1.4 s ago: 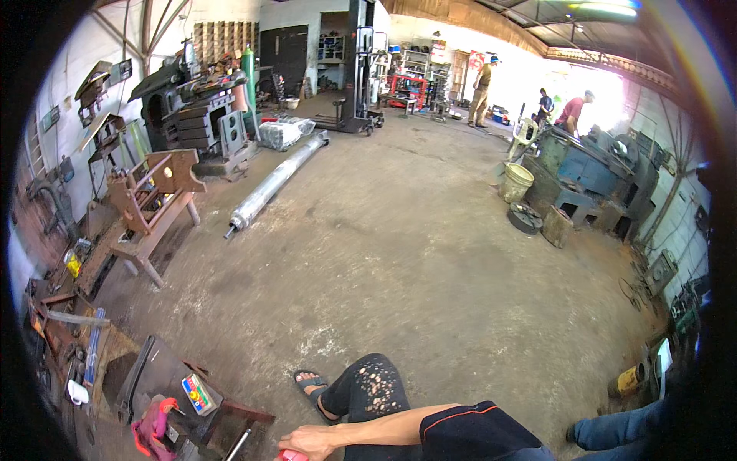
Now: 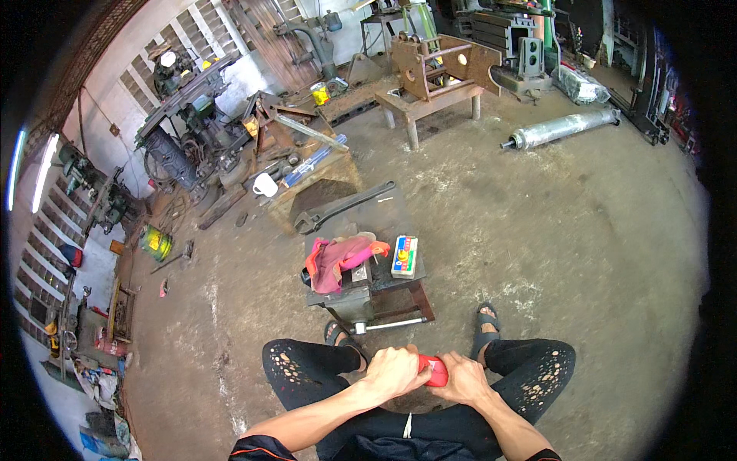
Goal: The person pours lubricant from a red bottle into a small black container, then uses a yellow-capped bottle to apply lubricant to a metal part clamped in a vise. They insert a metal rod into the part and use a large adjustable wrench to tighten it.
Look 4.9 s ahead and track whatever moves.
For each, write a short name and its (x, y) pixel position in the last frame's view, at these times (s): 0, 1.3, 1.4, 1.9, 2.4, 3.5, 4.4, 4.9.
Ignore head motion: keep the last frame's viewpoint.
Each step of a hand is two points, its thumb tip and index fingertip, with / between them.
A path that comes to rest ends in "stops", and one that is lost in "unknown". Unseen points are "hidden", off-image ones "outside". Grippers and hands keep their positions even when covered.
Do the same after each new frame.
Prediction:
red lubricant bottle: (434, 371) (448, 352) (444, 356) (447, 358) (452, 359) (460, 360) (448, 368) (441, 365)
red screw cap: hidden hidden (447, 294) (381, 232) (382, 231) (382, 231) hidden hidden
small black bottle: (306, 277) (306, 277) (306, 277) (306, 277) (306, 277) (311, 280) (405, 362) (408, 360)
left hand: (427, 370)/(407, 360) (438, 349)/(432, 329) (440, 312)/(434, 289) (378, 242)/(373, 222) (295, 270)/(277, 248) (323, 291)/(312, 275) (395, 378)/(393, 350) (391, 378)/(387, 350)
right hand: (431, 389)/(440, 361) (443, 375)/(456, 346) (445, 374)/(459, 345) (448, 376)/(462, 348) (452, 378)/(463, 346) (456, 386)/(475, 340) (467, 389)/(436, 346) (462, 385)/(430, 344)

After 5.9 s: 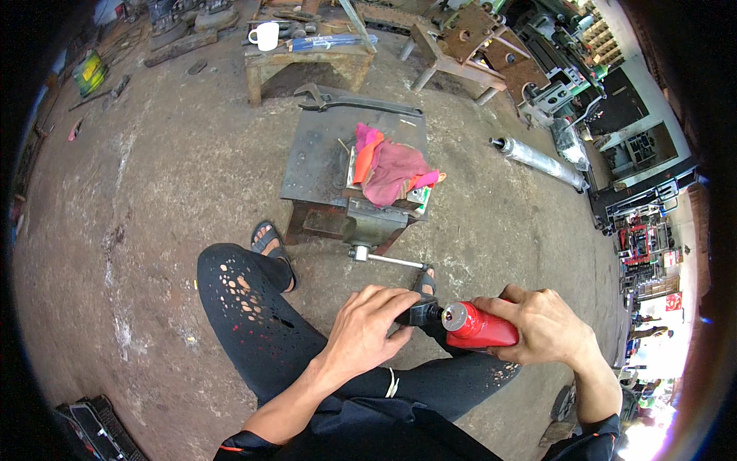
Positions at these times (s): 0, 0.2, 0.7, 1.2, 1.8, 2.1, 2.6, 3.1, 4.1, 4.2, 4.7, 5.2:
right hand: (500, 350)/(477, 302) (500, 353)/(479, 303) (504, 350)/(481, 303) (506, 351)/(482, 302) (509, 357)/(486, 305) (510, 356)/(487, 305) (509, 355)/(486, 304) (512, 357)/(488, 308) stops

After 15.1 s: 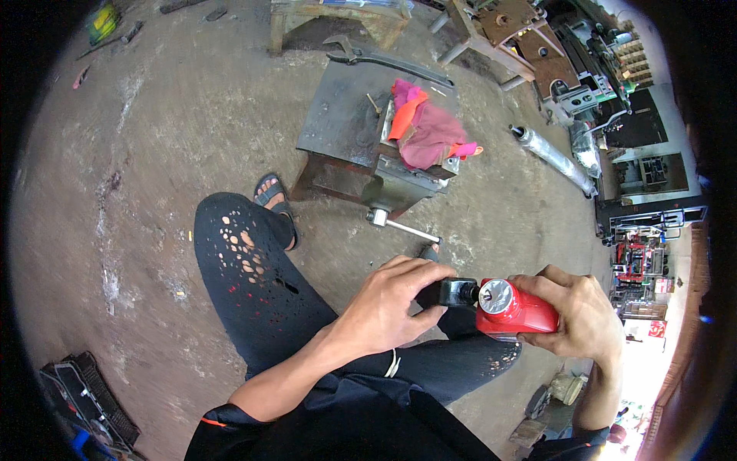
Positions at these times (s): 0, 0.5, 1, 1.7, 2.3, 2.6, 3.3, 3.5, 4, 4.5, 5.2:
red lubricant bottle: (517, 311) (502, 313) (407, 278) (387, 258) stops
red screw cap: hidden hidden (429, 119) (429, 119) (429, 119) (429, 119) (460, 126) (468, 222) (392, 257) stops
small black bottle: (451, 293) (410, 276) (311, 109) (352, 103) stops
yellow nozzle cap: hidden (443, 159) (443, 159) (443, 159) (458, 162) (465, 164) (341, 96) (346, 96) stops
left hand: (437, 311)/(451, 275) (400, 295)/(413, 254) (306, 121)/(297, 100) (313, 97)/(312, 61) (421, 159)/(418, 155) (459, 159)/(462, 151) (334, 105)/(339, 90) (340, 105)/(344, 90) (347, 106)/(336, 94) (351, 107)/(341, 94) (351, 111)/(344, 87)
right hand: (529, 340)/(518, 282) (481, 337)/(499, 282) (399, 296)/(407, 272) (376, 278)/(383, 258) (415, 229)/(432, 211) (461, 166)/(472, 152) (448, 137)/(458, 121) (458, 230)/(465, 217) (388, 269)/(392, 255) (388, 264)/(403, 264) (394, 273)/(405, 266)

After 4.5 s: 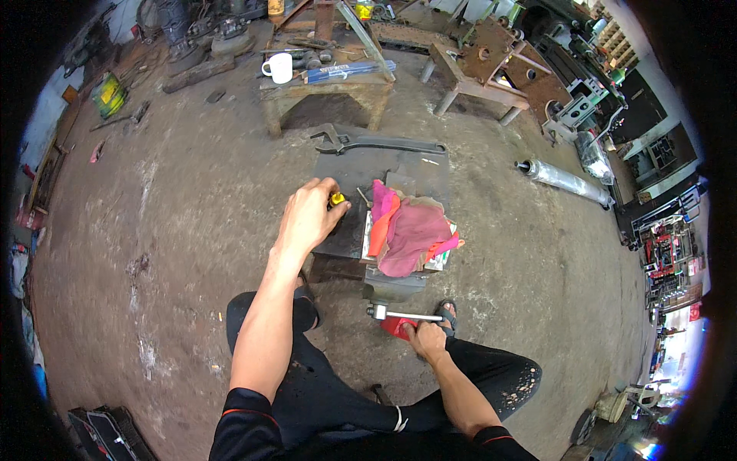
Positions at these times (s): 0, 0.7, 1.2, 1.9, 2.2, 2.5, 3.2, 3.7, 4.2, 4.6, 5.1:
small black bottle: (337, 212) (337, 212) (337, 212) (337, 212) (337, 212) (337, 212) (334, 203) (331, 187) (325, 183) (330, 179) (334, 173)
yellow nozzle cap: (337, 198) (338, 200) (337, 199) (337, 199) (337, 199) (337, 199) (347, 186) (355, 171) (347, 166) (349, 166) (353, 161)
left hand: (343, 206)/(332, 194) (343, 209)/(333, 186) (328, 209)/(315, 184) (278, 184)/(272, 173) (278, 185)/(272, 174) (298, 197)/(285, 182) (345, 217)/(328, 200) (353, 199)/(341, 173) (346, 195)/(334, 175) (347, 193)/(335, 172) (346, 184)/(336, 165)
right hand: (406, 332)/(422, 330) (413, 340)/(424, 331) (403, 335)/(413, 336) (390, 322)/(398, 321) (387, 326)/(392, 323) (393, 332)/(396, 331) (493, 267)/(507, 250) (367, 181)/(378, 163) (346, 177)/(366, 163) (350, 180)/(369, 167) (345, 172)/(368, 160)

